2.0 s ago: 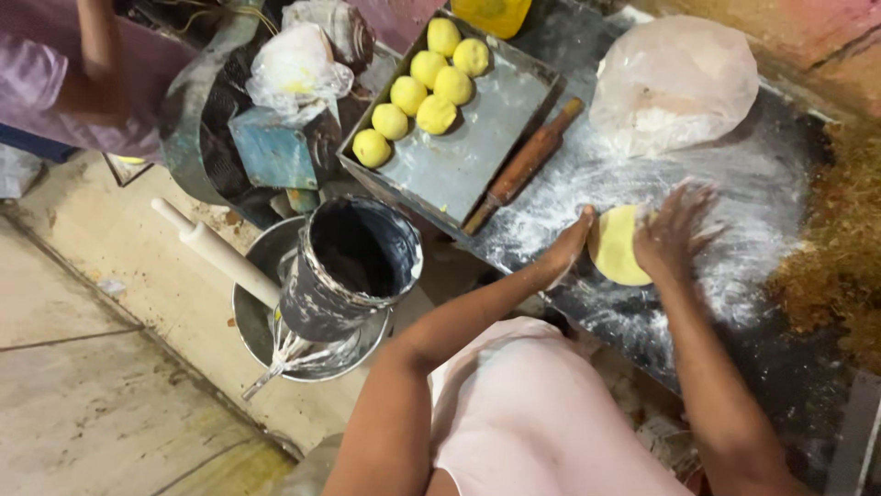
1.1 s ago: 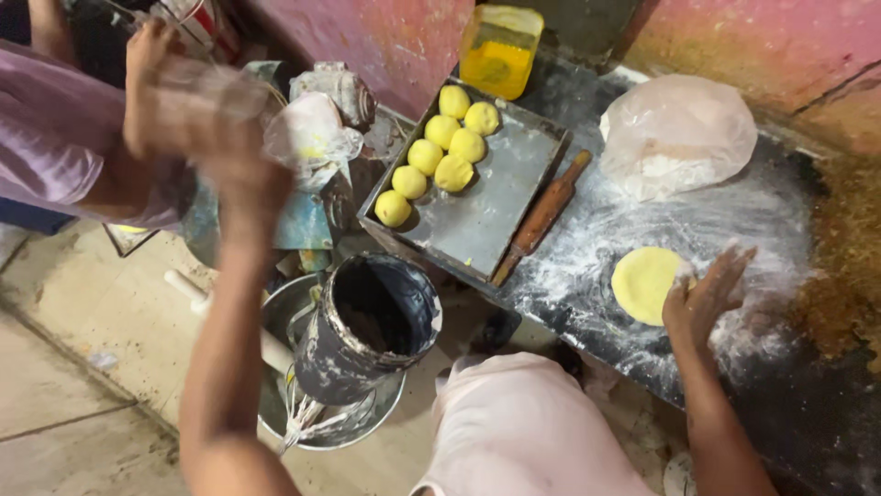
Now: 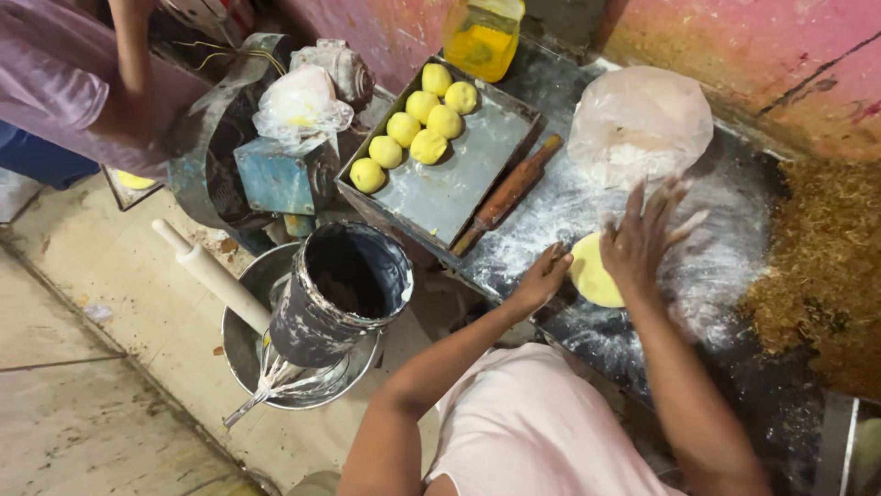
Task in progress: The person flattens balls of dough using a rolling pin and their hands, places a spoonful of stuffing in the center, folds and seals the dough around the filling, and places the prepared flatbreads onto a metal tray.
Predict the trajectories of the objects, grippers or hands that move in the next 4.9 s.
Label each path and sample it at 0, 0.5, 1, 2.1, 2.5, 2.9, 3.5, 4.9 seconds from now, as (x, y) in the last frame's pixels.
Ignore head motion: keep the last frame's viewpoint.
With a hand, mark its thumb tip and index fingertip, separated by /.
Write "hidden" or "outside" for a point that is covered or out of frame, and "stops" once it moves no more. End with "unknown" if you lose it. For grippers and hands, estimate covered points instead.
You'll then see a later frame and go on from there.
left hand: (569, 260)/(561, 244) (564, 252)/(579, 250) (566, 253)/(577, 250) (563, 261)/(572, 252) (560, 252)/(561, 231) (556, 275)/(556, 238) (566, 280)/(565, 238) (560, 282)/(560, 239)
right hand: (599, 219)/(633, 185) (606, 225)/(642, 195) (608, 225)/(646, 194) (578, 199)/(604, 164) (592, 185)/(593, 158) (563, 202)/(559, 197) (575, 202)/(573, 187) (607, 233)/(640, 200)

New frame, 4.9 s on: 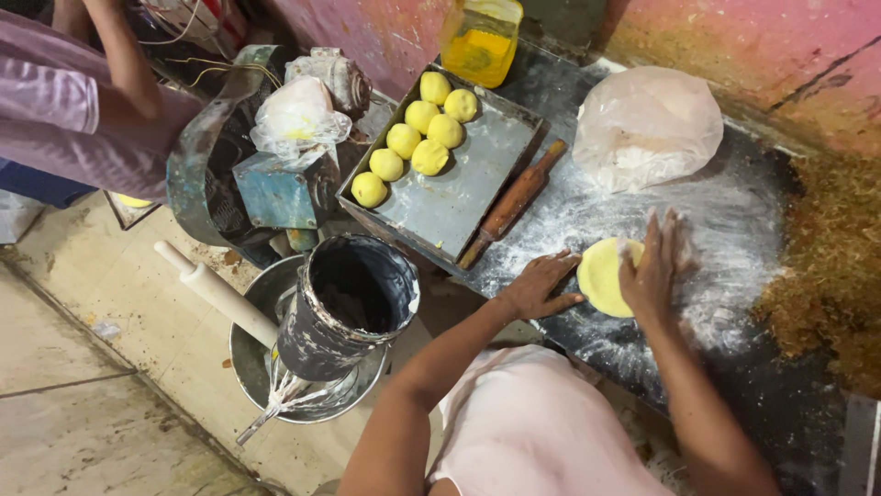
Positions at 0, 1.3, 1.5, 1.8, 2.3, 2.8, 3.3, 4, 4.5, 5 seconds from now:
flattened yellow dough disc: (615, 277) (623, 302) (637, 305) (671, 322) (661, 309) (657, 327) (671, 327) (666, 316) (665, 311) (634, 304)
left hand: (580, 300)/(577, 255) (566, 279)/(574, 271) (570, 272)/(586, 273) (598, 289)/(612, 291) (574, 272)/(591, 274) (591, 292)/(598, 288) (579, 297)/(602, 291) (589, 276)/(609, 272) (572, 284)/(596, 284) (588, 247)/(611, 262)
right hand: (624, 246)/(657, 211) (649, 262)/(691, 230) (633, 254)/(673, 230) (673, 275)/(694, 248) (700, 258)/(749, 237) (682, 309)/(694, 293) (631, 277)/(664, 248) (647, 281)/(680, 249) (638, 270)/(657, 231) (660, 278)/(690, 256)

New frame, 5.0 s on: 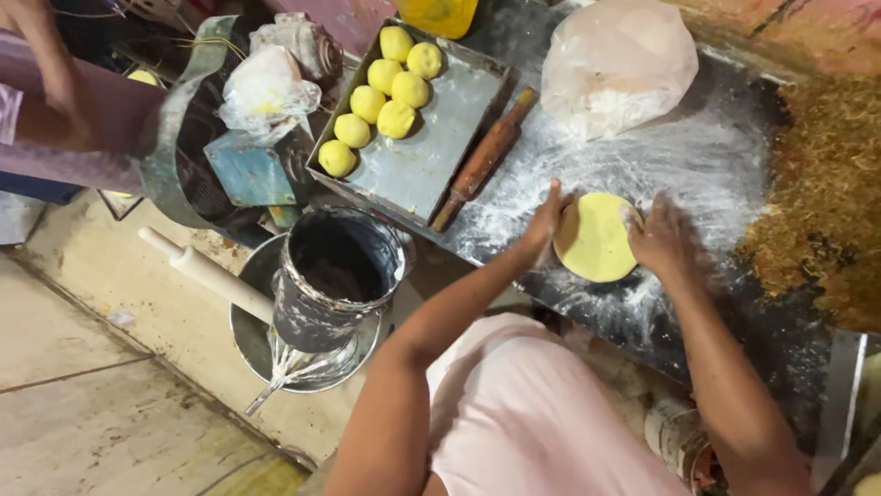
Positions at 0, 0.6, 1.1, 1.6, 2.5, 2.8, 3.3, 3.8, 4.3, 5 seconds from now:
flattened yellow dough disc: (597, 237) (613, 239) (617, 242) (626, 243) (625, 253) (628, 252) (636, 235) (624, 248) (627, 224) (626, 244)
left hand: (550, 183)/(581, 198) (530, 221)/(563, 218) (553, 234)/(577, 236) (537, 229)/(569, 227) (544, 210)/(573, 221) (541, 220)/(573, 228) (537, 233)/(563, 228) (546, 239)/(555, 223) (526, 186)/(574, 188) (524, 240)/(563, 235)
right hand: (625, 209)/(658, 184) (583, 209)/(614, 164) (620, 203)/(631, 175) (625, 204)/(666, 171) (615, 205)/(652, 174) (616, 188)/(646, 159) (587, 196)/(609, 161) (616, 219)/(636, 188) (589, 169)/(610, 137) (610, 208)/(636, 172)

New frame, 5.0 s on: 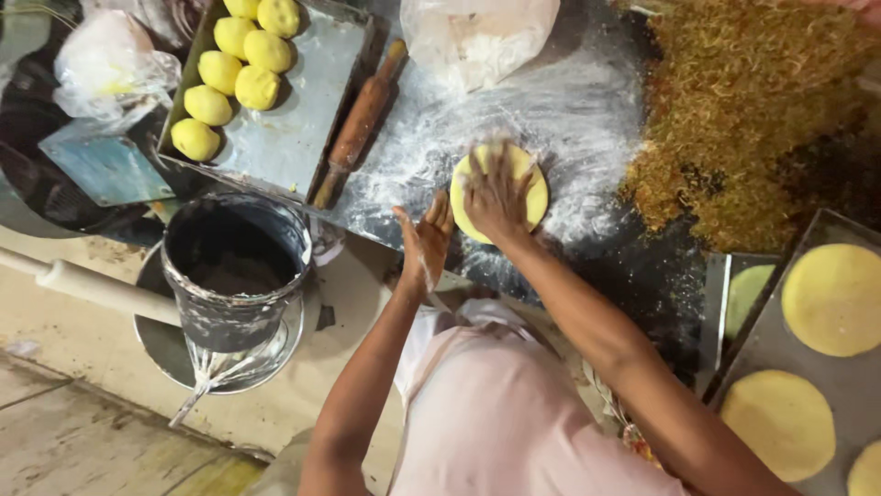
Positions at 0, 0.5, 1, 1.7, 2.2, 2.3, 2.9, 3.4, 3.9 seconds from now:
flattened yellow dough disc: (498, 193) (498, 192) (501, 194) (496, 179) (502, 176) (502, 174) (445, 261) outside outside
left hand: (396, 211)/(442, 194) (410, 212)/(440, 193) (407, 214)/(441, 201) (399, 212)/(437, 206) (399, 246)/(415, 252) (392, 247)/(401, 248) (420, 246)/(427, 231) outside/(870, 342) (818, 290)/(870, 266)
right hand: (475, 159)/(491, 117) (479, 96)/(504, 54) (463, 183)/(472, 144) (473, 141)/(499, 98) (522, 154)/(533, 148) (516, 157)/(523, 143) (473, 251)/(474, 231) outside outside

